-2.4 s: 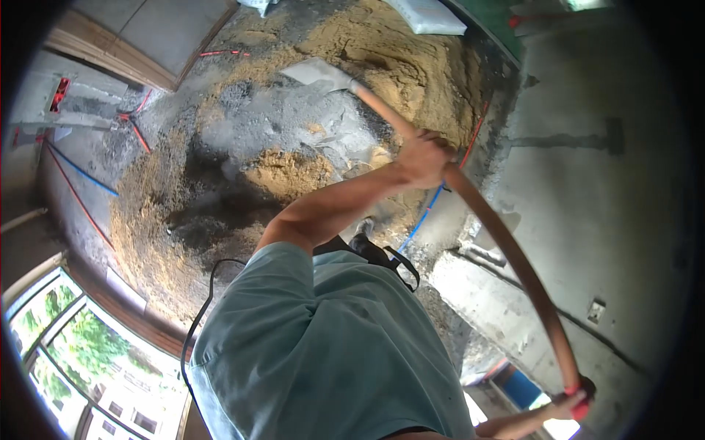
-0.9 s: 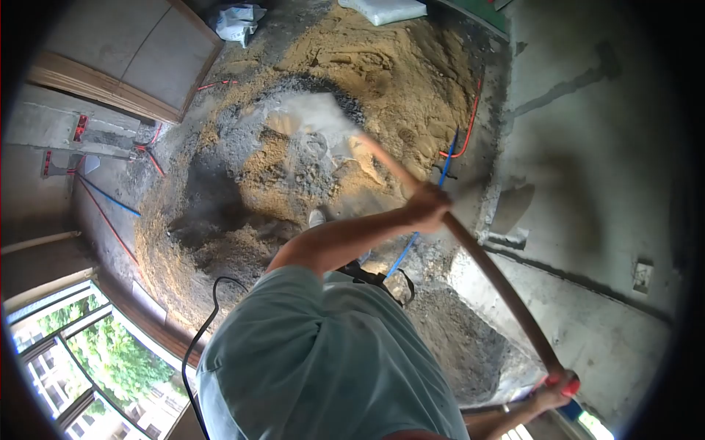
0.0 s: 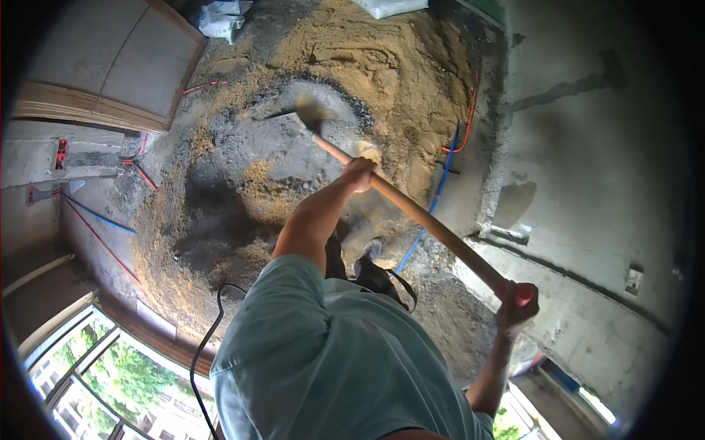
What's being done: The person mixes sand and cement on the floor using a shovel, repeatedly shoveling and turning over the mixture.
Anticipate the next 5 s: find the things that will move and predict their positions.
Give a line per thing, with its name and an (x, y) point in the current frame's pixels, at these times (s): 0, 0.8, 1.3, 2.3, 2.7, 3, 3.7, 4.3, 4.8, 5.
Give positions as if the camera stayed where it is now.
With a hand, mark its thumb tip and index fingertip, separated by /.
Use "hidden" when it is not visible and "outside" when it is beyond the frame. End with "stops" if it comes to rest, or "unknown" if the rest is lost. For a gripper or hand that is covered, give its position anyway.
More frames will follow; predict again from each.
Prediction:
wooden-handled shovel with red grip: (388, 190) (365, 111) (360, 181) (371, 198) (431, 214) (446, 184) (401, 236) (438, 264) (389, 230) (423, 245)
left hand: (370, 178)/(373, 173) (359, 107)/(360, 102) (345, 167)/(346, 163) (357, 185)/(358, 180) (423, 203)/(424, 200) (435, 174)/(437, 172) (392, 229)/(395, 226) (427, 264)/(429, 262) (377, 218)/(381, 216) (413, 244)/(417, 240)
right hand: (513, 283)/(516, 290) (520, 265)/(522, 270) (510, 288)/(515, 293) (488, 300)/(491, 306) (518, 370)/(517, 370) (524, 353)/(523, 357) (489, 363)/(487, 364) (500, 399)/(501, 398) (464, 358)/(469, 358) (504, 380)/(504, 377)

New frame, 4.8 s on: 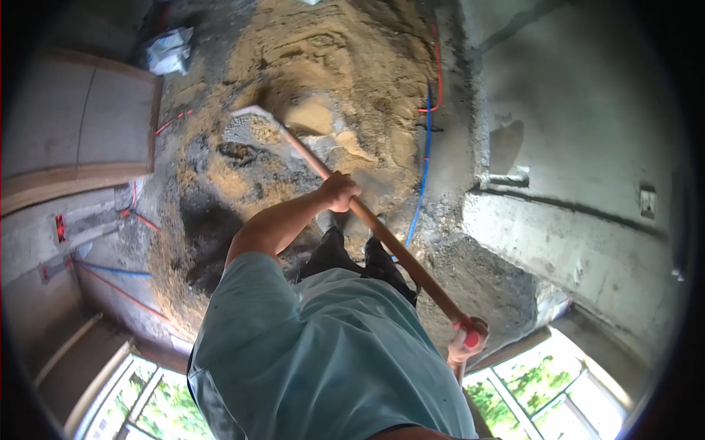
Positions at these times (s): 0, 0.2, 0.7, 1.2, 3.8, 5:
wooden-handled shovel with red grip: (361, 211) (402, 217) (438, 243) (393, 220) (258, 132) (307, 99)
left hand: (352, 202)/(355, 198) (393, 219)/(396, 213) (428, 242)/(433, 242) (379, 216)/(383, 212) (257, 138)/(251, 129) (309, 125)/(300, 124)
right hand: (470, 327)/(477, 325) (523, 342)/(523, 337) (537, 363)/(546, 358) (517, 334)/(521, 325) unknown

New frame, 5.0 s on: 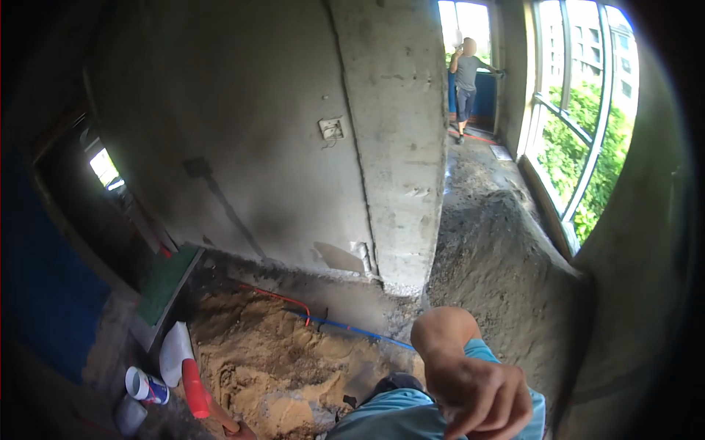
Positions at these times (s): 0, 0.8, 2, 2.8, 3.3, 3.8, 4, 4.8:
wooden-handled shovel with red grip: (224, 418) (295, 423) (338, 367) (329, 412) outside (333, 400) (358, 342) (356, 386)
left hand: (239, 424)/(237, 427) (308, 434)/(315, 433) (344, 365)/(349, 366) (320, 425)/(322, 425) outside (318, 420)/(320, 419) (347, 354)/(349, 354) (343, 394)/(344, 394)
right hand: outside (346, 371)/(336, 364) (348, 259)/(354, 248) (317, 295)/(323, 290) (315, 418)/(302, 416) (347, 269)/(354, 270) (371, 210)/(377, 208) (404, 282)/(411, 278)

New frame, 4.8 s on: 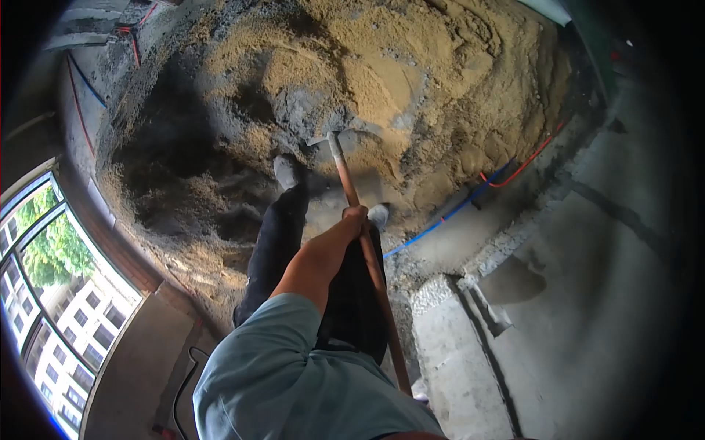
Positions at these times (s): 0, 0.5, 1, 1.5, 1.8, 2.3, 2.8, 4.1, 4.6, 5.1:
wooden-handled shovel with red grip: (366, 242) (356, 237) (233, 193) (160, 217) (365, 258) (386, 282) (337, 225) (137, 219) (414, 175) (331, 86)
left hand: (366, 211)/(364, 213) (349, 202)/(349, 204) (206, 157)/(206, 166) (136, 186)/(143, 189) (351, 224)/(350, 235) (380, 254)/(379, 260) (328, 194)/(328, 198) (108, 186)/(112, 190) (419, 190)/(420, 189) (327, 91)/(331, 91)
right hand: (424, 400)/(420, 405) (428, 409)/(422, 412) (441, 350)/(444, 353) (423, 322)/(428, 309) (492, 373)/(491, 376) (477, 411)/(477, 413) (445, 372)/(446, 378) (405, 305)/(421, 286) (546, 392)/(546, 391) (576, 318)/(568, 330)

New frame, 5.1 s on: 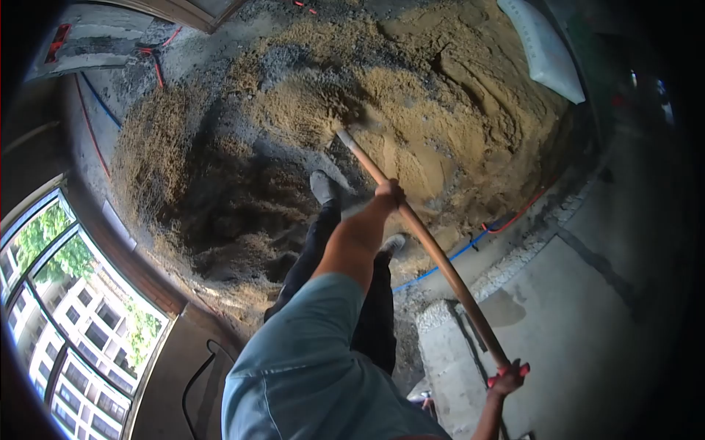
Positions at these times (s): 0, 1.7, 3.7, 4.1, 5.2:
wooden-handled shovel with red grip: (408, 214) (429, 301) (425, 323) (449, 333) (398, 262)
left hand: (394, 202)/(397, 200) (441, 302)/(439, 306) (427, 311)/(426, 314) (446, 313)/(444, 315) (391, 229)/(390, 232)
right hand: (522, 362)/(518, 365) (500, 403)/(499, 403) (473, 406)/(477, 404) (491, 424)/(489, 426) (452, 368)/(450, 371)

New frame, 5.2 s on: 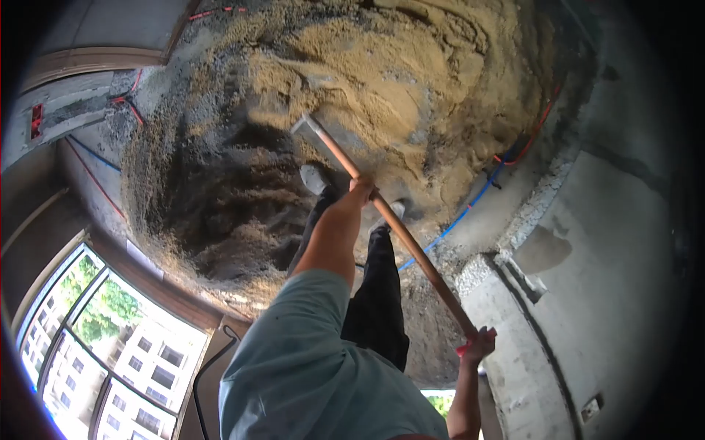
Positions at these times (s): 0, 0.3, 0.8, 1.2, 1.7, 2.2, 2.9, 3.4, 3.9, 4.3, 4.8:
wooden-handled shovel with red grip: (382, 207) (378, 217) (288, 264) (395, 242) (414, 232) (317, 194) (318, 182) (156, 219) (367, 146) (318, 120) (269, 118)
left hand: (370, 175)/(371, 179) (363, 192)/(363, 194) (232, 237)/(238, 235) (371, 211)/(371, 215) (404, 206)/(406, 209) (316, 169)/(315, 171) (286, 163)/(287, 166) (139, 197)/(142, 199) (380, 140)/(382, 142) (326, 107)/(331, 107) (248, 106)/(250, 108)
right hand: (484, 329)/(482, 332) (510, 322)/(507, 328) (468, 275)/(471, 263) (520, 315)/(523, 316) (544, 326)/(544, 326) (487, 318)/(488, 320) (566, 247)/(568, 254) (412, 196)/(421, 172) (594, 308)/(595, 306) (566, 246)/(575, 248) (531, 139)/(534, 148)

